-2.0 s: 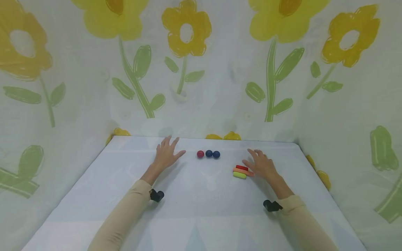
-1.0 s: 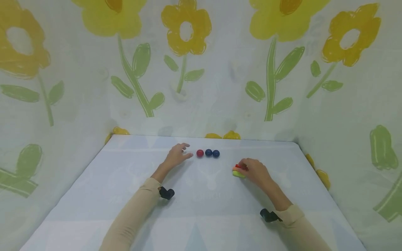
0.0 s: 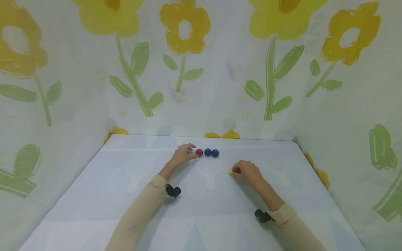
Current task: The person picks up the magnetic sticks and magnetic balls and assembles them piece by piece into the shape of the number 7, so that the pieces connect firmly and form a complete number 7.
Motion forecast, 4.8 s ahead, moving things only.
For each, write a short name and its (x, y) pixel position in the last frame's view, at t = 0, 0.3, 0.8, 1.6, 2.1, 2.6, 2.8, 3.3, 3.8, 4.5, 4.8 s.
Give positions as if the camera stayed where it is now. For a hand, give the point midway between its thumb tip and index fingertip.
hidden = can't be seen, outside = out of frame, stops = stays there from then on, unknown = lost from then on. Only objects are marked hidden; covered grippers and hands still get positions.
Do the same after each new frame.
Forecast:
red magnetic ball: (199, 153) (199, 153) (200, 152) (200, 153) (197, 158) (198, 162) stops
left hand: (196, 152) (197, 152) (199, 153) (199, 154) (197, 159) (198, 164) stops

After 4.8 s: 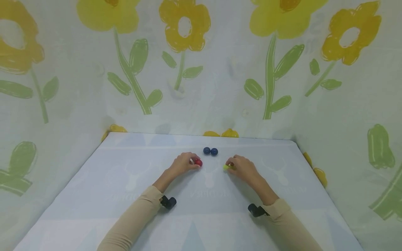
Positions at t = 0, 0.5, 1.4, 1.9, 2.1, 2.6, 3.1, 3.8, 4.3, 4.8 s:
lime green magnetic stick: (227, 167) (224, 163) (218, 162) (214, 162) (212, 163) (211, 165) stops
right hand: (226, 169) (223, 164) (217, 163) (212, 164) (211, 164) (209, 166) (208, 166) (207, 166) (206, 166) (210, 166)

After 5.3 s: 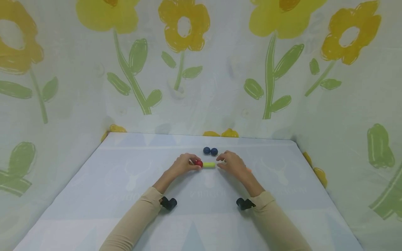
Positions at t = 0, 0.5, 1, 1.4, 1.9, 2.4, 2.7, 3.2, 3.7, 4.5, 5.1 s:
dark blue magnetic ball: (214, 151) (214, 151) (214, 151) (214, 151) (214, 151) (215, 151) (215, 152) (216, 154) (218, 157) (219, 161) (220, 162)
right hand: (216, 164) (217, 157) (215, 153) (213, 153) (213, 153) (213, 153) (213, 154) (215, 155) (217, 158) (218, 162) (219, 164)

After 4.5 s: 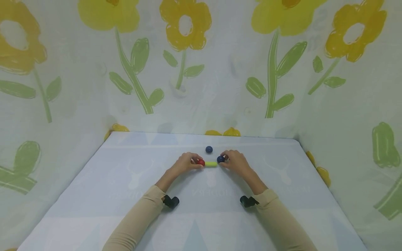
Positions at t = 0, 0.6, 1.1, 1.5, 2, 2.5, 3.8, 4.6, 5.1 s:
right hand: (220, 161) (221, 163) (221, 164) (220, 164) (220, 164) (220, 165) (234, 167) stops

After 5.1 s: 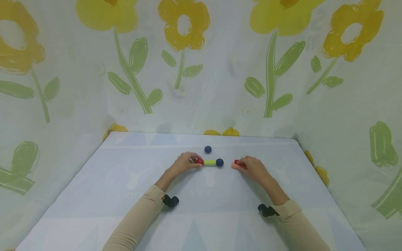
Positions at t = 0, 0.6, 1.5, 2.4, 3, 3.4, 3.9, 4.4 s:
long peach magnetic stick: (237, 167) (237, 167) (234, 172) (232, 175) (229, 176) (227, 177) (224, 177) (222, 177)
right hand: (235, 168) (235, 168) (230, 170) (228, 172) (226, 174) (225, 174) (222, 174) (220, 174)

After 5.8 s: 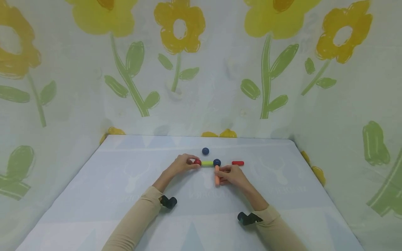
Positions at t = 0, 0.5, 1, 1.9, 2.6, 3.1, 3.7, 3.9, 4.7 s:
left hand: (198, 164) (197, 162) (196, 167) (212, 176) (218, 174) stops
right hand: (216, 172) (216, 173) (216, 173) (216, 173) (219, 172) (219, 172) (218, 172) (220, 171) (232, 162)

